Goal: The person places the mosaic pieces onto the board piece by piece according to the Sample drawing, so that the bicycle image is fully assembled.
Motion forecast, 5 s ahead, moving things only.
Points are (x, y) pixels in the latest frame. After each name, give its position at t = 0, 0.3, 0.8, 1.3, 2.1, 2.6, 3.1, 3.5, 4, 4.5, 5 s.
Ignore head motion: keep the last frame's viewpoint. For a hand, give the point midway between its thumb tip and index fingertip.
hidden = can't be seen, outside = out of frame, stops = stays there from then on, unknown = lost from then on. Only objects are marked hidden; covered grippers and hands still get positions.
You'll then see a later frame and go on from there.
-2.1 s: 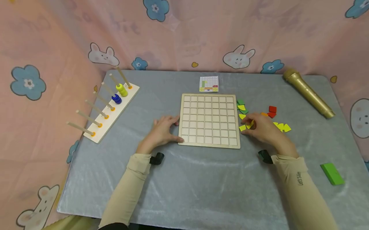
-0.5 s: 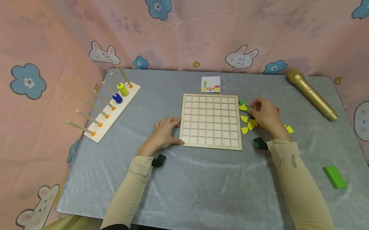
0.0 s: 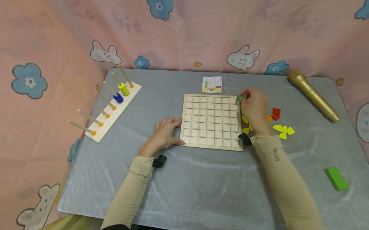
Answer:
green square tile: (239, 98) (211, 102) (195, 109) stops
green square tile: (244, 103) (244, 103) (244, 103) (244, 103) (244, 103) (244, 103) (244, 104) (244, 104) (235, 100) (213, 107) (198, 116)
right hand: (246, 97) (218, 101) (202, 108) (201, 109) (224, 99) (247, 97) (247, 102) (248, 104) (239, 100) (217, 106) (203, 113)

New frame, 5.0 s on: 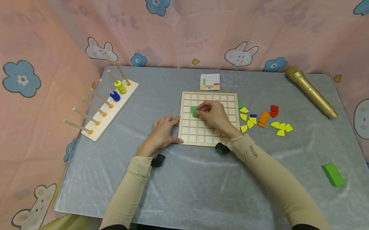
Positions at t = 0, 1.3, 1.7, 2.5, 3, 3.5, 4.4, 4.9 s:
green square tile: (240, 105) (240, 105) (241, 105) (241, 106) (242, 106) (241, 104) (198, 119) (193, 122)
right hand: (201, 111) (203, 112) (227, 100) (244, 104) (246, 105) (247, 103) (204, 117) (199, 120)

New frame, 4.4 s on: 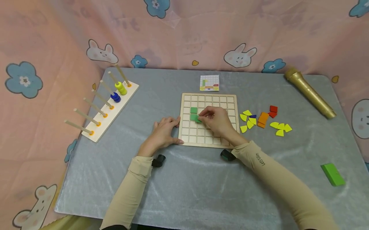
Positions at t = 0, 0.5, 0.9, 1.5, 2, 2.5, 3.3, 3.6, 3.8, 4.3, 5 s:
yellow quarter-circle tile: (247, 113) (247, 113) (247, 113) (247, 113) (246, 113) (246, 113) (237, 104) (224, 105) (216, 108) (201, 110) (200, 110)
right hand: (204, 117) (199, 121) (199, 122) (207, 117) (237, 103) (251, 111) (238, 104) (229, 105) (222, 107) (208, 109) (207, 110)

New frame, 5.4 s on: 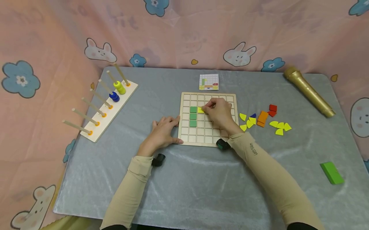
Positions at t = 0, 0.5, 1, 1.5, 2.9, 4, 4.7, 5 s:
yellow quarter-circle tile: (243, 117) (242, 116) (242, 116) (236, 110) (185, 131) stops
right hand: (209, 108) (233, 107) (244, 115) (237, 110) (189, 129) (224, 117) (245, 127) (244, 125)

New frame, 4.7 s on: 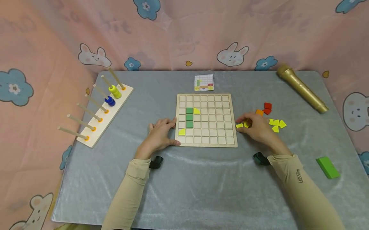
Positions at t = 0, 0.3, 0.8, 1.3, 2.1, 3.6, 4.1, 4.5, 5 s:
yellow quarter-circle tile: (240, 126) (240, 124) (225, 120) (208, 124) (189, 130) stops
yellow quarter-circle tile: (246, 125) (246, 125) (246, 125) (246, 125) (246, 125) (246, 125) (242, 123) (238, 122) (206, 128)
right hand: (241, 125) (240, 124) (226, 120) (211, 124) (194, 128) (220, 121) (251, 123) (239, 122) (208, 128)

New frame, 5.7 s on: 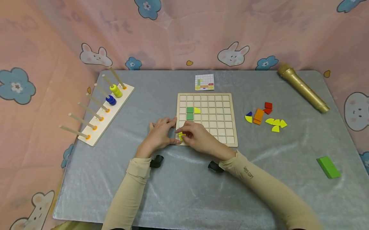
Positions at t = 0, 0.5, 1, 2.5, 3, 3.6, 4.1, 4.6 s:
yellow quarter-circle tile: (249, 119) (249, 119) (249, 119) (247, 118) (248, 118) (242, 116) (217, 121) (192, 137)
right hand: (185, 134) (186, 136) (188, 137) (253, 115) (254, 119) (246, 115) (220, 121) (197, 134)

